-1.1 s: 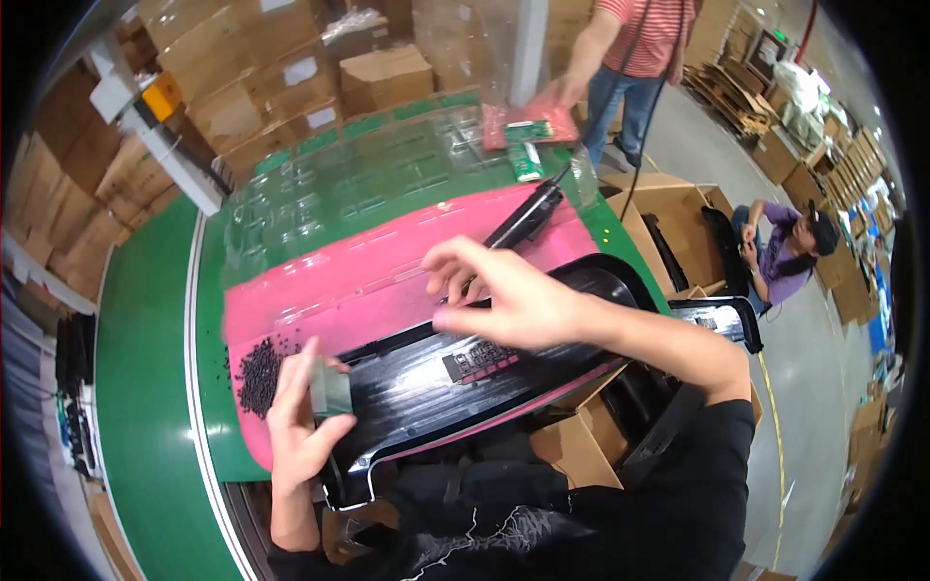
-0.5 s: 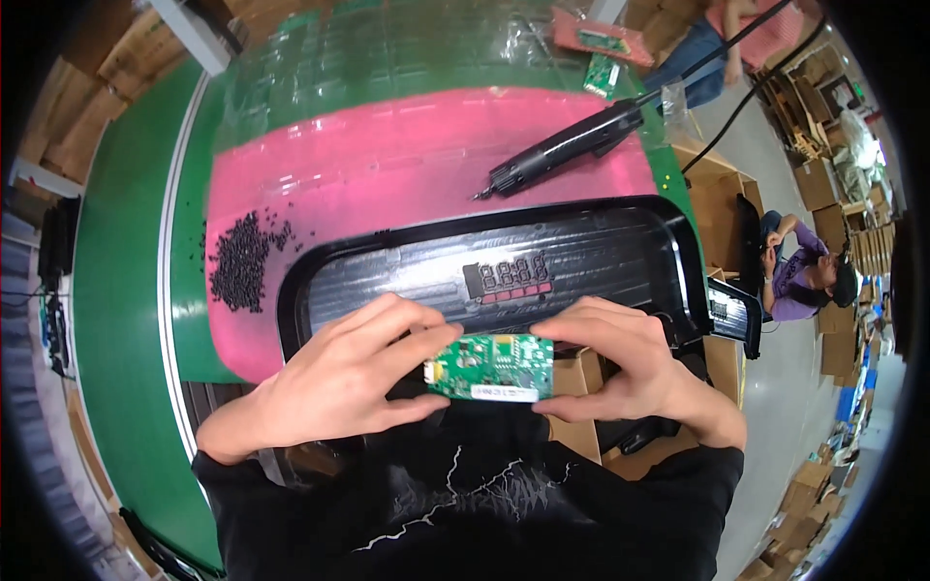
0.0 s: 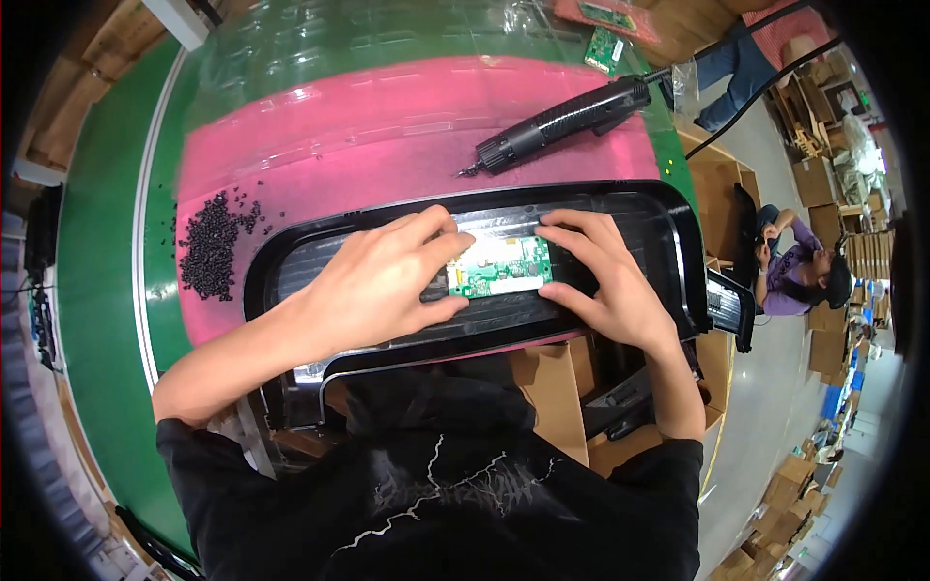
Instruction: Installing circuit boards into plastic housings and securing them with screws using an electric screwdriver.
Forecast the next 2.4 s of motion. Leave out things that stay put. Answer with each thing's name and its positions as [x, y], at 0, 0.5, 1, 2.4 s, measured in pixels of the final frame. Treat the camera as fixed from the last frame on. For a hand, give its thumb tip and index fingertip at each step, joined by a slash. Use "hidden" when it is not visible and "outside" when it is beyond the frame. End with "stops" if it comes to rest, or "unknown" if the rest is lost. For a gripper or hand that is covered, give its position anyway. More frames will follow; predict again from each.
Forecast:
black electric screwdriver: [564, 123] [564, 123] [564, 123] [686, 305]
left hand: [450, 306]/[465, 247] [451, 299]/[464, 241] [464, 300]/[449, 223] [446, 285]/[442, 268]
right hand: [554, 293]/[548, 235] [554, 287]/[545, 227] [644, 145]/[664, 119] unknown

